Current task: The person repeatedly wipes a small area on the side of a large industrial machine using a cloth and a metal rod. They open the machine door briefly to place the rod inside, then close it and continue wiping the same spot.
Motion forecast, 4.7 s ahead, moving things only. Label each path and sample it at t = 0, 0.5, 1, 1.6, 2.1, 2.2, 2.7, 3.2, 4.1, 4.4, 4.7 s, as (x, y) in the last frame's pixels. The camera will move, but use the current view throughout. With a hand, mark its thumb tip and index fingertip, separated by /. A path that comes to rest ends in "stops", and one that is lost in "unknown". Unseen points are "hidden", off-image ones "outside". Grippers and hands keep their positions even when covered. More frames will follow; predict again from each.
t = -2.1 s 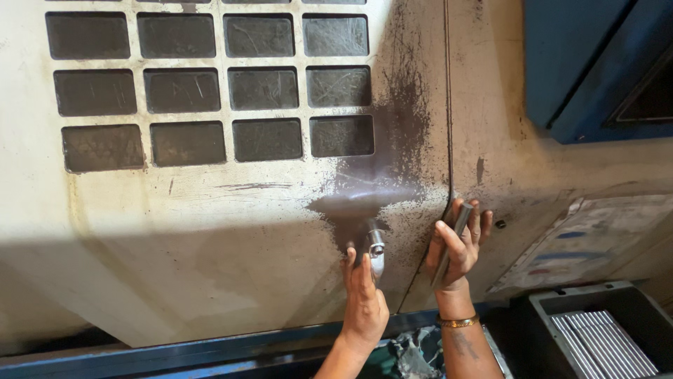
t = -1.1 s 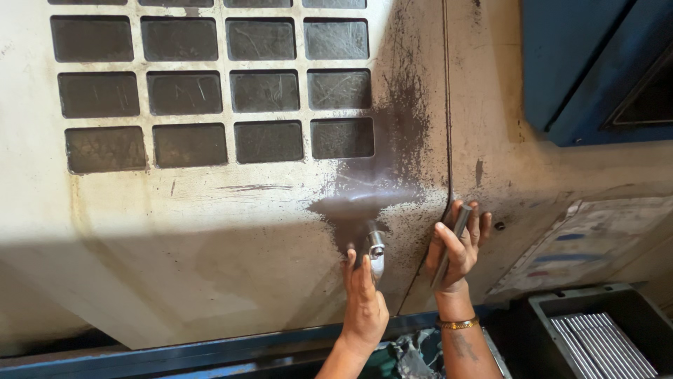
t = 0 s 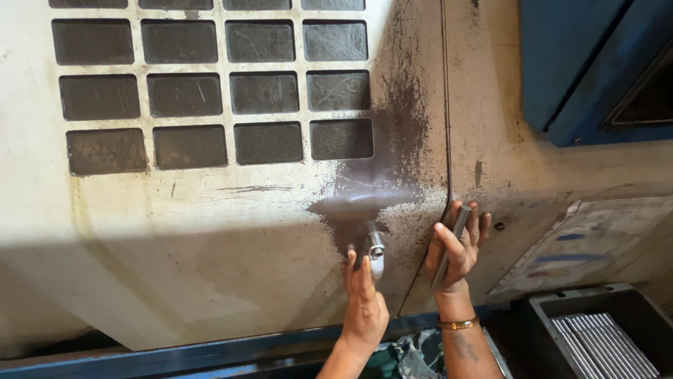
left hand: (371, 289)/(364, 259) (370, 288)/(364, 260) (369, 289)/(363, 258) (370, 288)/(364, 258) (369, 287)/(363, 258) (369, 287)/(364, 258) (369, 287)/(363, 257) (369, 287)/(362, 259) (375, 281)/(364, 254) (392, 258)/(412, 244) (391, 262)/(407, 255)

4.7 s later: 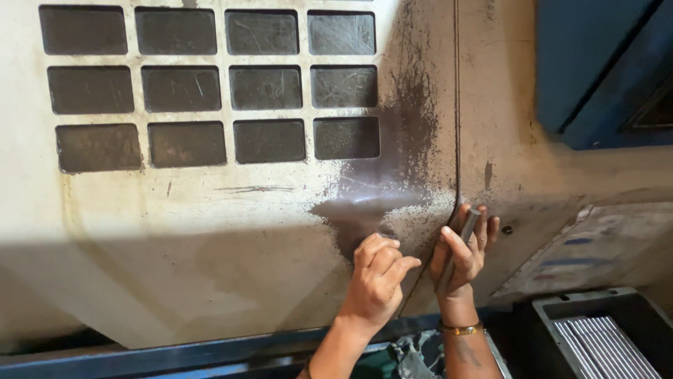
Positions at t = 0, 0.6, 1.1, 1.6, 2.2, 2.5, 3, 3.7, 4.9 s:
sliding machine door with window grid: (253, 188) (253, 188) (253, 188) (253, 188) (253, 188) (253, 188) (253, 188) (252, 189) (83, 194)
dull dark steel rod: (457, 249) (455, 249) (457, 251) (456, 250) (456, 251) (456, 252) (456, 251) (456, 249) (479, 245)
left hand: (397, 268)/(414, 261) (401, 267)/(410, 267) (400, 268)/(410, 268) (402, 268)/(409, 268) (401, 269)/(410, 268) (401, 269)/(410, 268) (401, 269)/(410, 269) (397, 273)/(405, 273) (262, 272)/(279, 266)
right hand: (444, 232)/(446, 231) (443, 231)/(445, 231) (444, 229)/(445, 231) (444, 233)/(444, 232) (444, 232)/(444, 231) (443, 232)/(444, 231) (443, 231)/(444, 231) (445, 231)/(443, 232) (446, 256)/(406, 208)

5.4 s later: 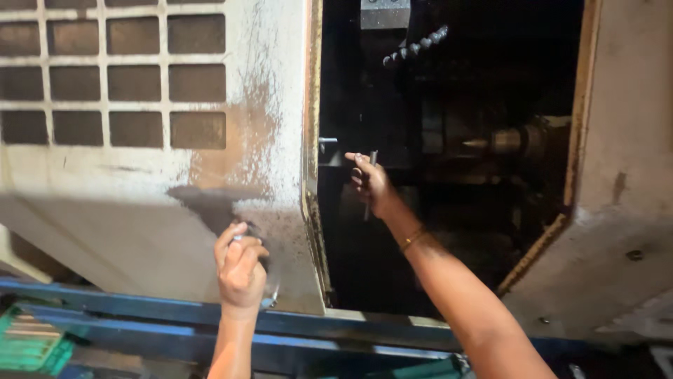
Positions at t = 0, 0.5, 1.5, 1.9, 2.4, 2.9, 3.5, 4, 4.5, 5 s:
sliding machine door with window grid: (131, 168) (131, 168) (123, 170) (121, 166) (125, 163) (123, 162) (111, 165) (112, 166) (115, 162) (200, 163)
dull dark steel rod: (370, 184) (343, 156) (332, 149) (335, 134) (331, 138) (329, 138) (322, 139) (320, 140) (340, 151) (340, 151)
shiny machined steel rod: (328, 140) (328, 140) (346, 136) (350, 150) (333, 151) (333, 154) (326, 153) (325, 153) (339, 164) (546, 175)
left hand: (253, 253)/(263, 251) (261, 250)/(270, 249) (259, 255)/(267, 253) (256, 251)/(264, 252) (257, 250)/(263, 251) (255, 250)/(261, 252) (248, 250)/(255, 251) (243, 252)/(250, 250) (231, 238)/(230, 228) (243, 242)/(234, 227)
right hand: (358, 157)/(347, 158) (345, 135)/(338, 128) (342, 126)/(340, 141) (336, 145)/(358, 138) (320, 150)/(347, 138) (320, 155)/(348, 136) (312, 156)/(340, 135) (308, 156)/(338, 136) (327, 175)/(351, 140) (512, 184)/(512, 147)

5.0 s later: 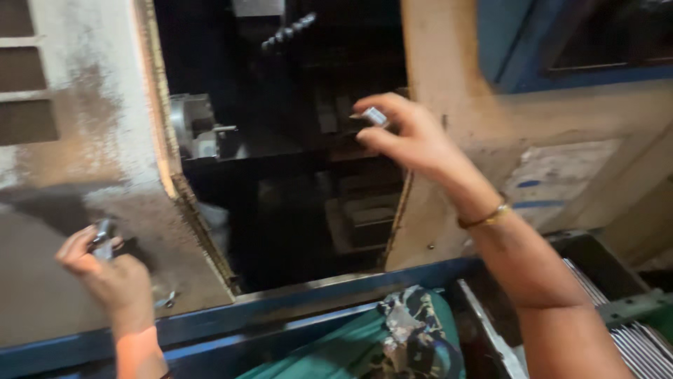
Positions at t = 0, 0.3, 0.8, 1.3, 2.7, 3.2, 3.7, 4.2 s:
sliding machine door with window grid: (26, 168) (84, 170) (94, 163) (117, 167) (159, 167) (165, 166) (152, 159) (152, 159)
shiny machined steel rod: (375, 117) (605, 12) (630, 8) hidden (335, 275) (341, 274) (407, 269) (512, 257)
left hand: (110, 249)/(93, 232) (115, 265)/(90, 248) (183, 253)/(165, 231) (270, 247)/(257, 219) (327, 264)/(318, 255) (324, 257)/(317, 251) (393, 311)/(400, 295) (479, 313)/(502, 288)
right hand: (363, 136)/(358, 106) (564, 15)/outside (591, 23)/(599, 11) (440, 209)/(425, 175) (334, 280)/(333, 272) (341, 281)/(340, 274) (406, 276)/(404, 264) (505, 260)/(504, 246)

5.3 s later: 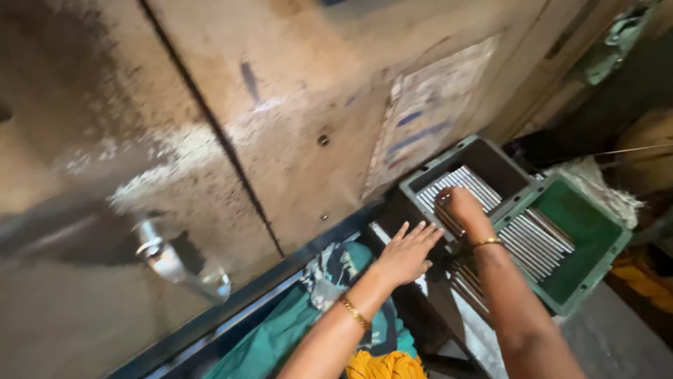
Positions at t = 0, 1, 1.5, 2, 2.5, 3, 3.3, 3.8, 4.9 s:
dark floral cloth: (336, 286) (322, 282) (322, 299) (332, 312) (318, 350) outside (292, 375) (299, 362) (286, 317)
left hand: (427, 263)/(438, 227) (288, 316)/(285, 290) (325, 339)/(293, 296) (331, 366)/(296, 321) outside/(273, 353) outside outside outside (406, 287)/(416, 258)
right hand: (441, 200)/(440, 196) (337, 268)/(323, 265) (318, 271)/(304, 278) (322, 300)/(312, 287) (287, 366)/(273, 345) outside (274, 378)/(257, 376) (295, 353)/(287, 345) (414, 274)/(414, 255)

